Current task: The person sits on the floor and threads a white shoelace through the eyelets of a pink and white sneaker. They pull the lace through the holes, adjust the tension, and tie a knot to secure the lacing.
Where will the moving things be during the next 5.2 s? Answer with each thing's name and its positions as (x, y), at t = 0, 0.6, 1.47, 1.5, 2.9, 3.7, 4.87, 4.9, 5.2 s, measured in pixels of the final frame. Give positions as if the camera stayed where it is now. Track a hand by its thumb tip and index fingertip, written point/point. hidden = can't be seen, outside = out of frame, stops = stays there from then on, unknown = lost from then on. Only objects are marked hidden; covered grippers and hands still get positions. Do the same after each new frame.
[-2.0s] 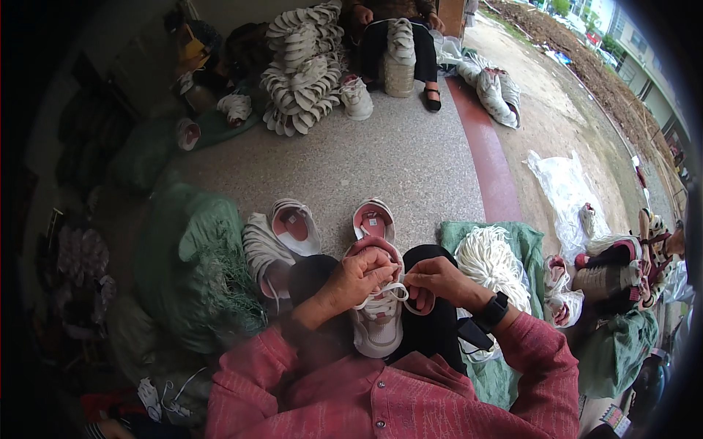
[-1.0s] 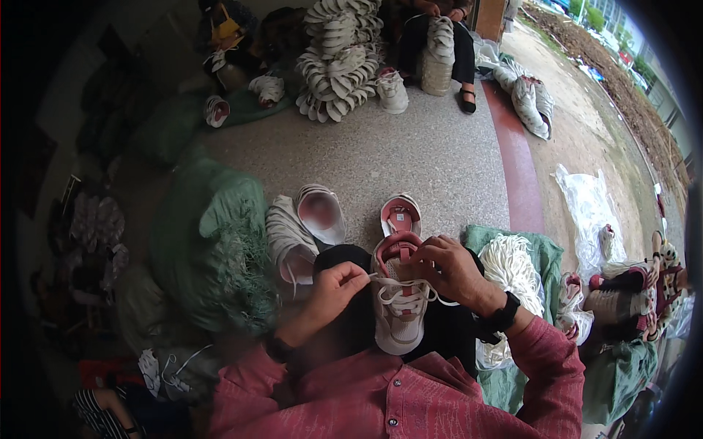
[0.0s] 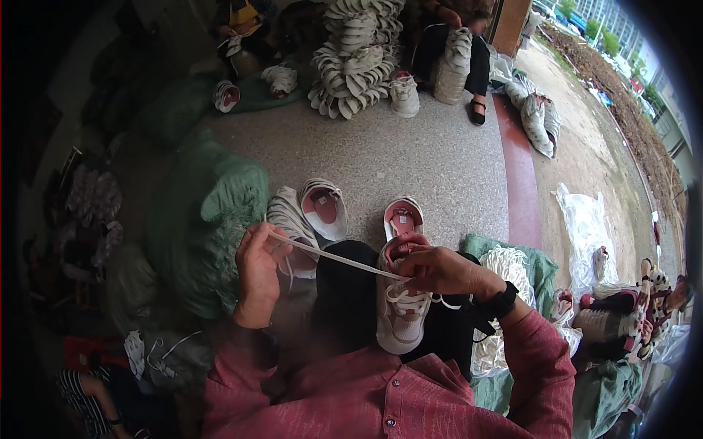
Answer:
white shoelace: (368, 270) (403, 295) (403, 295) (403, 295) (409, 297) (422, 283) (431, 287) (431, 287) (425, 281)
left hand: (264, 226)/(269, 228) (382, 279)/(377, 279) (383, 276)/(376, 274) (385, 275)/(378, 273) (395, 289)/(387, 279) (391, 294)/(385, 289) (423, 272)/(426, 267) (423, 271)/(426, 267) (405, 261)/(406, 258)
right hand: (410, 284)/(403, 278) (399, 277)/(396, 271) (398, 279)/(395, 273) (398, 279)/(395, 273) (403, 283)/(398, 273) (458, 261)/(457, 257) (487, 263)/(463, 266) (488, 261)/(462, 258) (481, 271)/(449, 264)

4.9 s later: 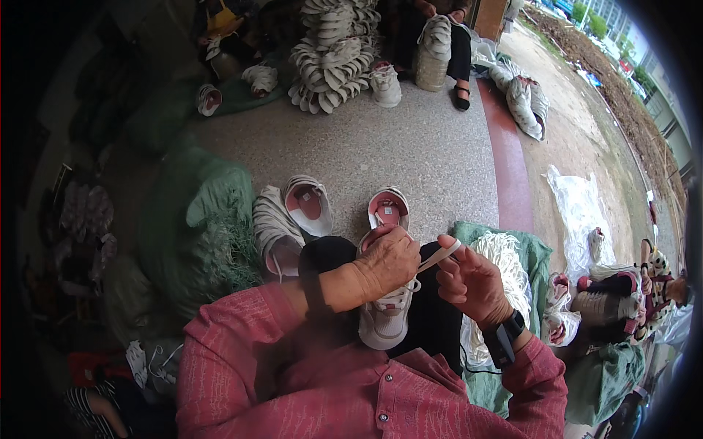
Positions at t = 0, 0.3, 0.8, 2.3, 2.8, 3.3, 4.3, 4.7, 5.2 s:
pink and white sneaker: (386, 294) (386, 291) (386, 289) (385, 289) (385, 290) (385, 291) (343, 269) (292, 261) (332, 272)
white shoelace: (411, 280) (404, 274) (387, 273) (388, 279) (390, 279) (386, 280) (307, 257) (251, 255) (302, 272)
pink and white sneaker: hidden hidden hidden hidden hidden hidden (394, 289) (382, 292) (522, 273)
left hand: (403, 264)/(406, 260) (384, 254)/(385, 251) (333, 237)/(343, 228) (361, 302)/(367, 288) (363, 311)/(361, 302) (360, 311)/(363, 292) (289, 251)/(292, 238) (234, 249)/(232, 237) (291, 264)/(295, 245)
right hand: (468, 251)/(440, 249) (462, 261)/(428, 255) (437, 273)/(430, 256) (424, 282)/(424, 275) (422, 282)/(418, 274) (404, 312)/(414, 295) (413, 253)/(409, 245) (392, 263)/(384, 245) (499, 216)/(476, 191)

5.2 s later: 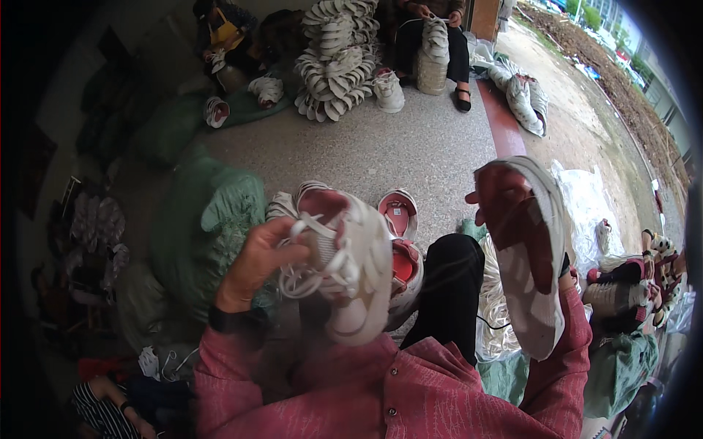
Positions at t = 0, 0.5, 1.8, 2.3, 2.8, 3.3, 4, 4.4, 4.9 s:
pink and white sneaker: (346, 261) (370, 286) hidden hidden hidden hidden hidden hidden hidden
pink and white sneaker: (525, 252) (404, 271) (385, 282) (387, 279) (396, 279) stops
white shoelace: hidden hidden hidden (510, 310) (602, 186) (462, 250) (401, 294) (397, 318) (405, 341)
left hand: (307, 254)/(311, 236) (379, 235)/(385, 225) (408, 249)/(410, 231) (409, 273)/(406, 232) (440, 291)/(449, 250) (353, 266)/(369, 294) (218, 259)/(226, 256) (198, 272)/(208, 267) (184, 272)/(193, 270)
right hand: (498, 200)/(476, 179) (445, 224)/(430, 217) (508, 310)/(507, 309) (514, 305)/(510, 310) (603, 227)/(592, 217) (581, 232)/(576, 235) (580, 302)/(579, 305) (603, 316)/(600, 321) (622, 321)/(622, 318)

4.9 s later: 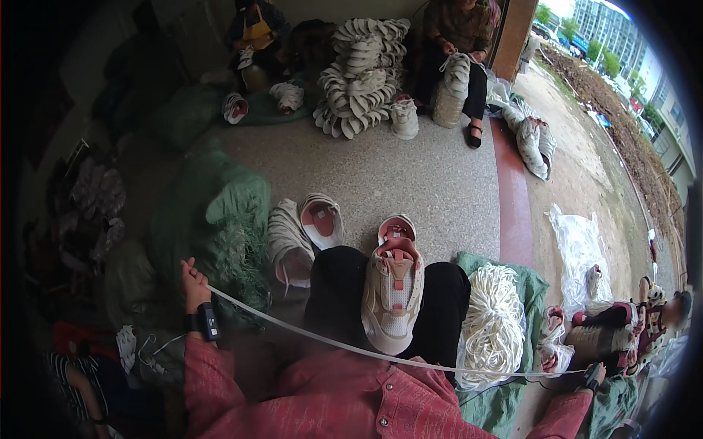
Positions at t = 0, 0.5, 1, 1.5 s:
left hand: (181, 258)/(191, 258) (346, 273)/(349, 277) (393, 318)/(395, 306) (393, 317)/(395, 306)
right hand: (603, 362)/(604, 359) (519, 288)/(516, 280) (417, 316)/(415, 311) (415, 316)/(416, 311)

